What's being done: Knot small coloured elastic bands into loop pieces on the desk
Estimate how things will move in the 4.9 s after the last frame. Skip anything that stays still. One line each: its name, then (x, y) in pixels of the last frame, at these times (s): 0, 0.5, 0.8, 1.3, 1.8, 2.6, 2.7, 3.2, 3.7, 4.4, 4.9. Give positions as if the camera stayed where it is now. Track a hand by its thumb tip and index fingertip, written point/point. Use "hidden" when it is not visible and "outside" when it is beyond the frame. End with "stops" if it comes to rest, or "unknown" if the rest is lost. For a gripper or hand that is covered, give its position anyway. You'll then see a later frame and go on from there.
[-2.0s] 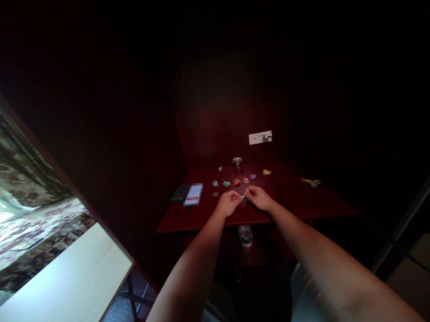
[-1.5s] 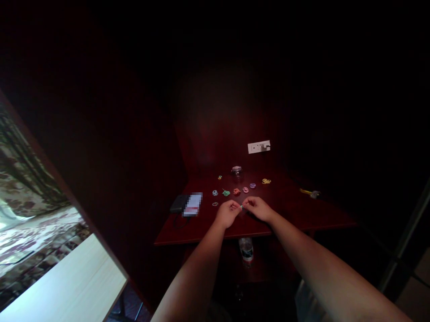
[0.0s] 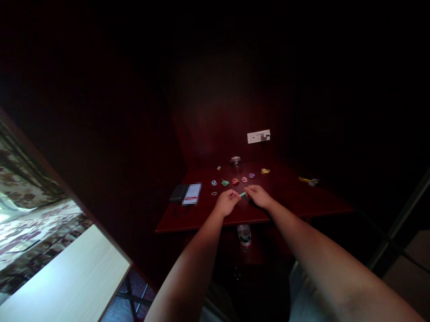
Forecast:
right hand: (244, 188)/(248, 196) (243, 189)/(248, 197) (242, 191)/(246, 198) (243, 192)/(247, 196) (244, 190)/(248, 196) (242, 193)/(245, 199) (243, 190)/(246, 197) (243, 194)/(245, 198) (242, 197)/(243, 198) stops

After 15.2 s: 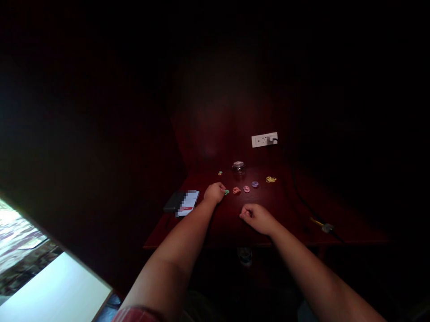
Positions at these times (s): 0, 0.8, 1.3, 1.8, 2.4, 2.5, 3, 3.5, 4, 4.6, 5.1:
yellow elastic band: (220, 174) (220, 174) (220, 174) (222, 173) (224, 174) (225, 183) (236, 206) stops
left hand: (224, 191)/(225, 190) (215, 178)/(217, 177) (221, 176)/(221, 175) (223, 174)/(221, 175) (225, 174)/(224, 175) (225, 183)/(224, 184) (238, 207)/(236, 208) stops
right hand: (242, 216)/(245, 219) (216, 195)/(215, 198) (228, 195)/(230, 198) (226, 196)/(228, 197) (229, 193)/(228, 194) (230, 195)/(228, 193) (236, 207)/(233, 209) (239, 206)/(240, 209) (240, 206)/(242, 208) (236, 210)/(241, 213) (237, 210)/(240, 212)

